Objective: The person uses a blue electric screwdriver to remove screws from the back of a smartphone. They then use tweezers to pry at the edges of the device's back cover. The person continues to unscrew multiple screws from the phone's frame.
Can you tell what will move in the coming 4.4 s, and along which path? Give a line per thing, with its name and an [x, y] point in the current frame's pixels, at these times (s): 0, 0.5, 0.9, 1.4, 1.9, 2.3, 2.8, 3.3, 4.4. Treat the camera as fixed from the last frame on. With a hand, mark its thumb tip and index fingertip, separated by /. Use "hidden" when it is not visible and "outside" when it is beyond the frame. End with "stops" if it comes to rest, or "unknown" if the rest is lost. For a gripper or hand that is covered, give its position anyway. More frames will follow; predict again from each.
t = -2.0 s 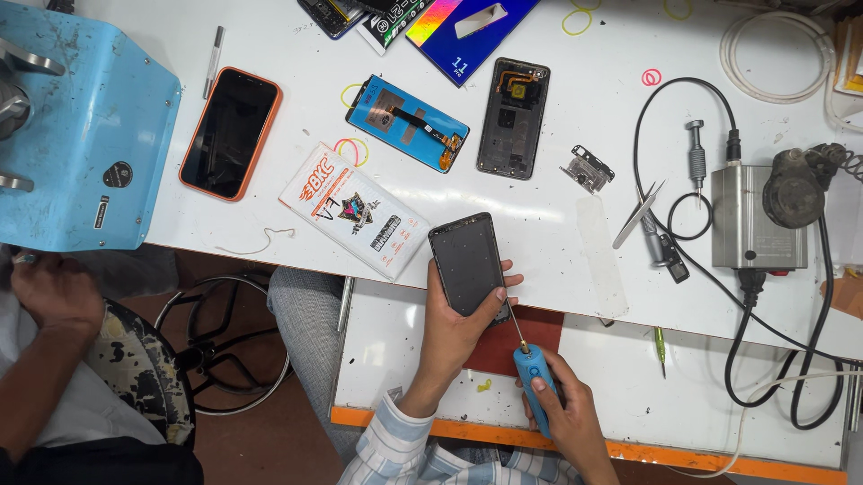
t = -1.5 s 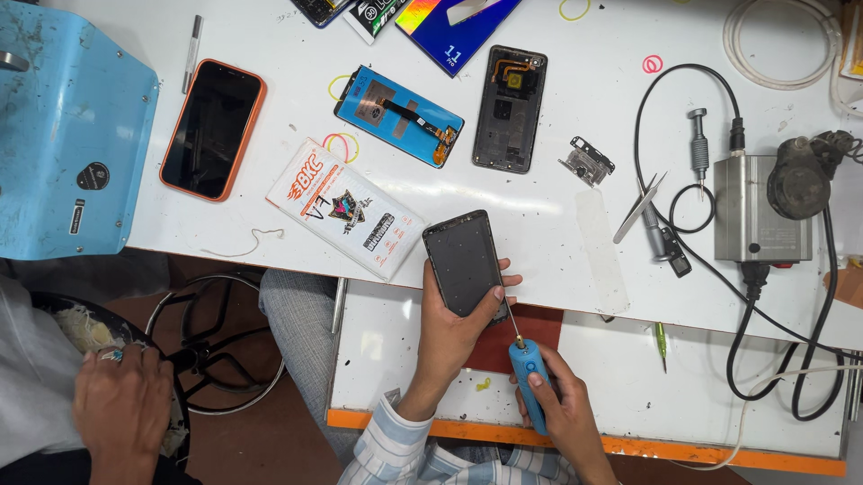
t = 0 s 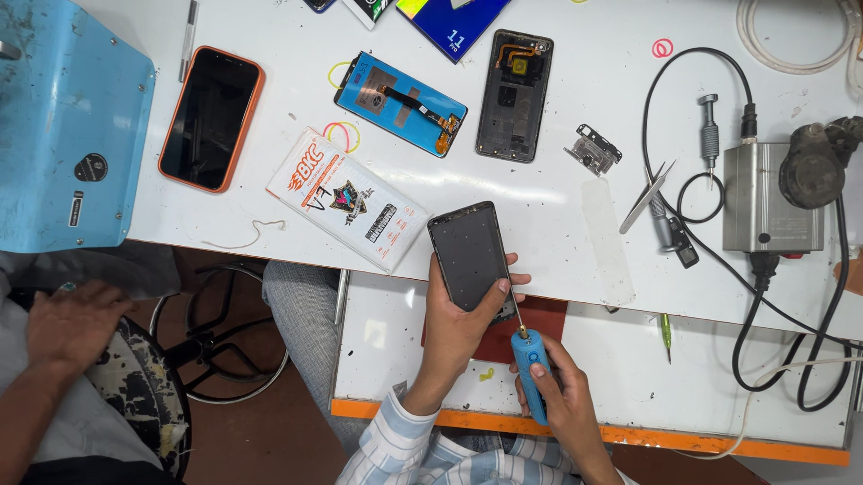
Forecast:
black smartphone frame: [472, 260] [477, 266] [481, 273] [492, 285] [488, 285] [490, 287] [494, 293] stops
left hand: [504, 282]/[482, 242] [512, 287]/[491, 251] [516, 292]/[492, 259] [525, 301]/[505, 269] [516, 301]/[500, 276] [518, 304]/[503, 281] [519, 312]/[506, 288] [509, 311]/[497, 292] [506, 311]/[495, 288]
right hand: [532, 362]/[521, 339] [533, 364]/[519, 340] [536, 368]/[525, 344] [536, 367]/[527, 340] [540, 369]/[535, 344] [540, 365]/[533, 340] [541, 362]/[537, 336] [533, 362]/[527, 337] [528, 363]/[506, 348]

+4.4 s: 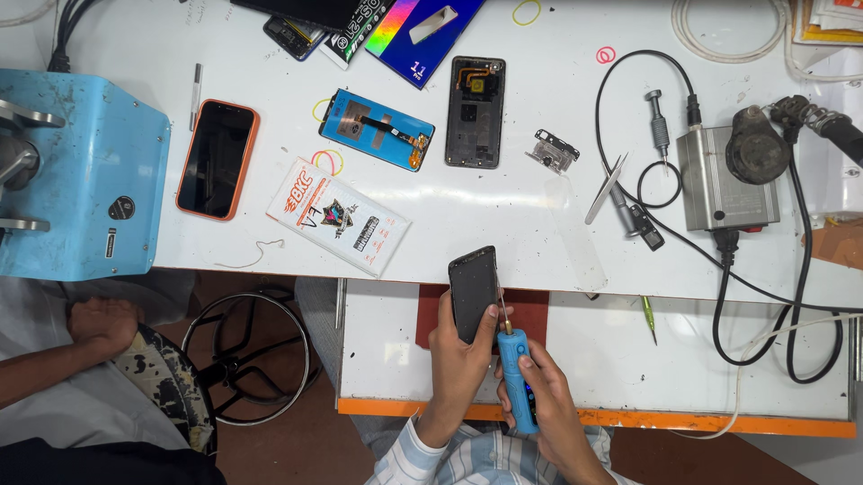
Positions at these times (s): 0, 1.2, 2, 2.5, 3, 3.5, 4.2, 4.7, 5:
black smartphone frame: [475, 295] [471, 312] [467, 316] [443, 285] [441, 285] [459, 297] [467, 302] [470, 303] [475, 305]
blue electric screwdriver: [518, 376] [542, 370] [557, 367] [553, 389] [531, 397] [528, 396] [528, 392] [534, 383] [533, 386]
left hand: [492, 309]/[481, 289] [489, 323]/[481, 302] [484, 325]/[476, 300] [459, 289]/[448, 261] [462, 291]/[441, 262] [481, 306]/[463, 279] [492, 310]/[478, 286] [494, 312]/[480, 288] [496, 312]/[483, 292]
right hand: [520, 359]/[502, 348] [540, 353]/[532, 336] [544, 357]/[542, 342] [541, 383]/[537, 360] [527, 384]/[520, 359] [528, 384]/[519, 362] [523, 386]/[523, 356] [531, 380]/[533, 352] [533, 378]/[531, 350]

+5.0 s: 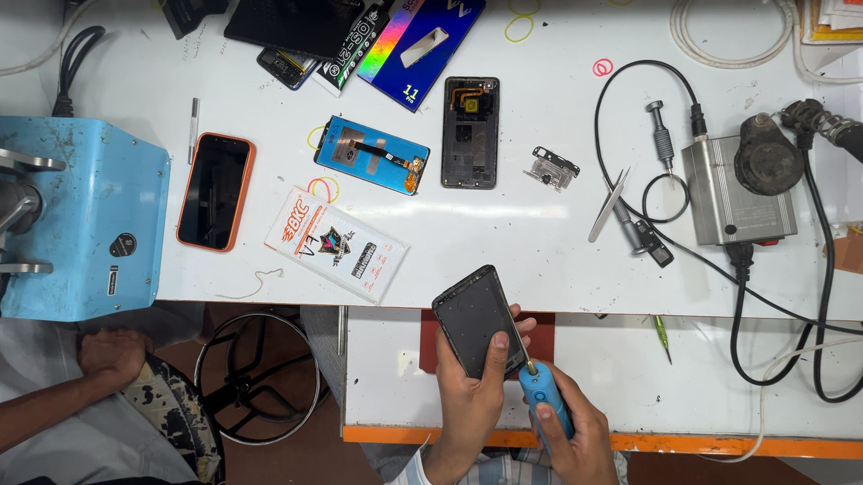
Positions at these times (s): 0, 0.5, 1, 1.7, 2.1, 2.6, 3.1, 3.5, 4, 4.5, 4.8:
black smartphone frame: [480, 325] [491, 334] [487, 327] [441, 263] [454, 245] [458, 248] [463, 250] [463, 253] [460, 243] stops
blue electric screwdriver: [545, 403] [555, 397] [554, 405] [536, 337] [543, 327] stops
metal tweezers: [608, 207] [608, 207] [608, 207] [608, 207] [608, 207] [609, 202] [600, 224] [570, 298] [556, 306] [534, 309] [532, 312]
left hand: [501, 332]/[488, 310] [512, 345]/[502, 327] [507, 338]/[495, 316] [459, 267]/[446, 241] [467, 249]/[457, 228] [474, 253]/[463, 230] [477, 254]/[466, 233] [477, 257]/[471, 238] [477, 248]/[463, 228] [472, 256]/[456, 233] [474, 256]/[457, 234]
right hand: [544, 395]/[543, 363] [552, 389]/[548, 360] [546, 397]/[547, 369] [521, 359]/[516, 320] [569, 270]/[575, 250] [585, 223]/[622, 195] [592, 246]/[589, 222] [573, 323]/[578, 297] [555, 310]/[558, 302] [531, 322]/[533, 312] [528, 325]/[530, 317]

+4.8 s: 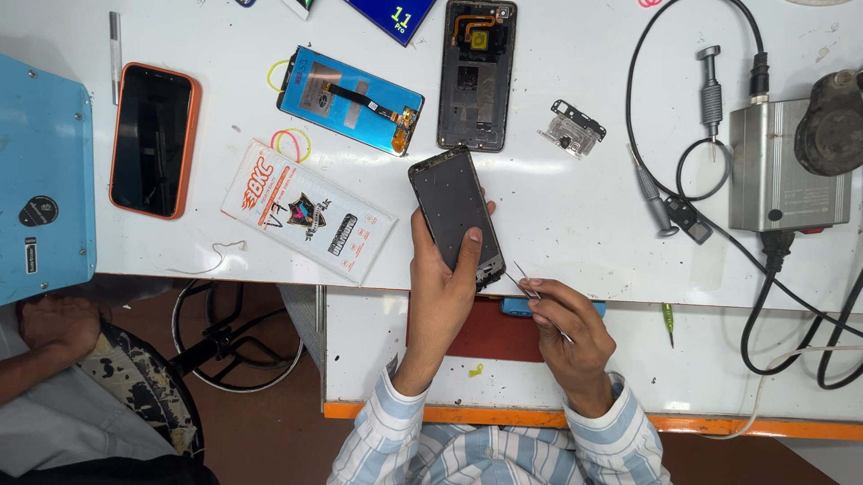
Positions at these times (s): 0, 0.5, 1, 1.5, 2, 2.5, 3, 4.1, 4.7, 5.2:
metal tweezers: [539, 299] [535, 305] [534, 306] [536, 305] [533, 298] [534, 305] [532, 297] [515, 250] [511, 244] [503, 217]
left hand: [476, 230]/[456, 198] [475, 232]/[451, 197] [477, 232]/[451, 196] [479, 233]/[414, 184] stops
right hand: [531, 307]/[534, 300] [526, 306]/[525, 299] [522, 311]/[527, 296] [529, 311]/[535, 289] [523, 306]/[525, 282] [525, 323]/[527, 295] [522, 314]/[525, 287] [506, 274]/[510, 245] [500, 262]/[503, 231] [492, 242]/[497, 210]

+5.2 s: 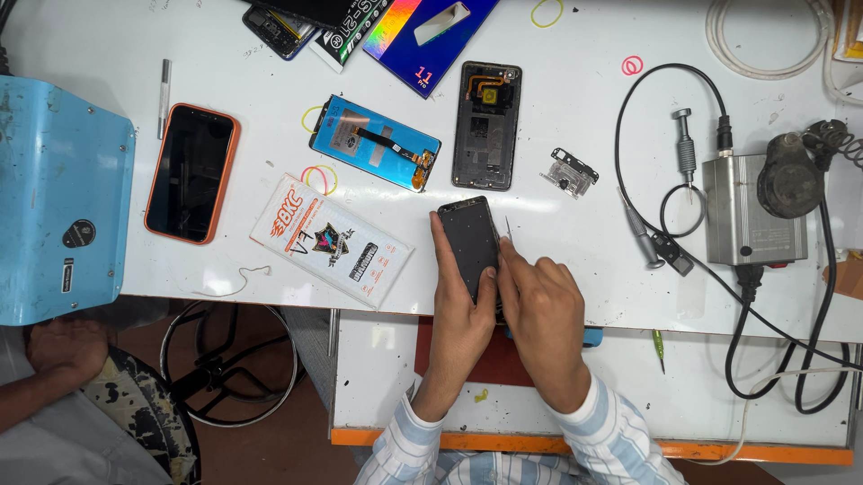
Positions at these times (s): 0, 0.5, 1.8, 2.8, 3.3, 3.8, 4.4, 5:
black smartphone frame: [473, 257] [475, 258] [476, 259] [476, 257] [475, 257] [475, 257] [477, 276] [468, 282]
metal tweezers: [512, 248] [514, 248] [509, 244] [515, 240] [513, 242] [510, 243] [558, 262] [548, 295]
left hand: [485, 272]/[431, 219] [487, 271]/[432, 215] [488, 273]/[438, 216] [489, 272]/[441, 215] [489, 272]/[439, 217] [488, 274]/[440, 217] [471, 268]/[484, 205] [483, 256]/[479, 223]
right hand: [501, 271]/[506, 242] [502, 269]/[507, 239] [502, 243]/[504, 222] [506, 240]/[508, 219] [505, 242]/[505, 221] [504, 243]/[506, 221] [550, 269]/[552, 253] [537, 296]/[540, 283]

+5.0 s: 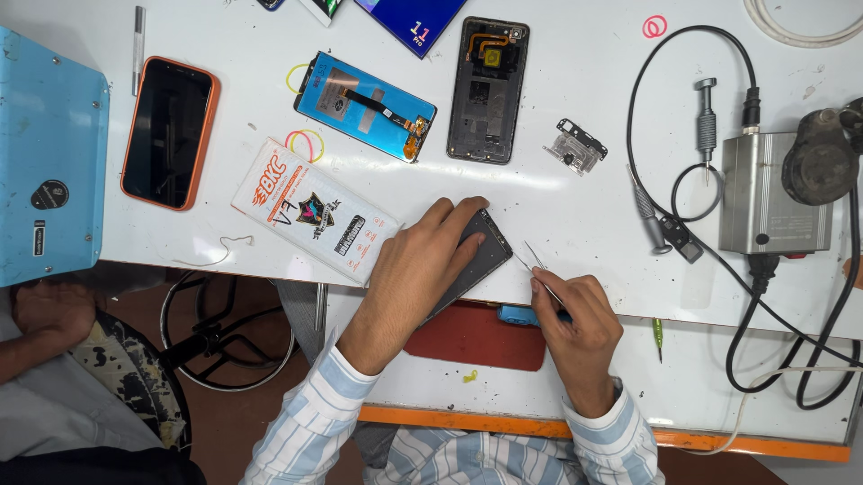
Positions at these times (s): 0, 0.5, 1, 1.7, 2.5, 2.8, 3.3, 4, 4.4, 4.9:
black smartphone frame: [462, 267] [465, 270] [466, 272] [465, 270] [464, 270] [465, 269] [468, 273] [471, 319] [477, 319] [472, 299]
metal tweezers: [546, 283] [542, 283] [541, 282] [543, 283] [535, 269] [539, 277] [556, 243] [533, 269] [581, 279] [574, 290]
left hand: [479, 239]/[477, 204] [484, 242]/[481, 212] [485, 245]/[484, 214] [484, 244]/[483, 213] [486, 244]/[483, 214] [485, 244]/[482, 214] [491, 254]/[494, 220] [499, 310]/[509, 269] [506, 295]/[512, 257] [496, 276]/[498, 239]
right hand: [534, 283]/[539, 270] [535, 290]/[536, 284] [529, 280]/[532, 279] [524, 274]/[527, 275] [521, 269]/[523, 265] [525, 271]/[529, 268] [541, 264]/[536, 242] [525, 303]/[528, 291] [577, 283]/[573, 297] [562, 292]/[575, 258]

